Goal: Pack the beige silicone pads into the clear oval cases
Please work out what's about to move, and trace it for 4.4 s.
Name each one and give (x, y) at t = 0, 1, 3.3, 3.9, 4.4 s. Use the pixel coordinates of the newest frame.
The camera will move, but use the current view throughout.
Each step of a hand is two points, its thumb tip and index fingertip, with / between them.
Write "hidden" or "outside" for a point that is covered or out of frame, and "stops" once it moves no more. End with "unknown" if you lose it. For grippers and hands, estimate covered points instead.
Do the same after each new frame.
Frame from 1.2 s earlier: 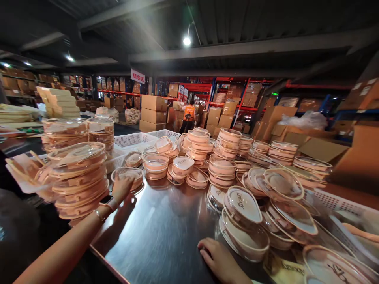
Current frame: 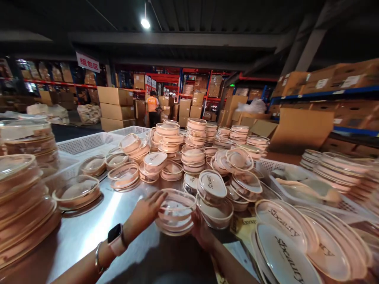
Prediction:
clear oval case with beige pads: (176, 211) (166, 245) (124, 165) stops
clear oval Sbeauty case: (212, 185) (212, 185) (184, 201) (179, 210) hidden
beige silicone pad: hidden hidden hidden (178, 211) (191, 203)
left hand: (156, 204)/(166, 194) (167, 266)/(174, 253) (166, 206)/(177, 198) (166, 191)/(166, 202) unknown
right hand: (194, 211)/(186, 199) (171, 237)/(168, 228) (186, 217)/(189, 228) unknown

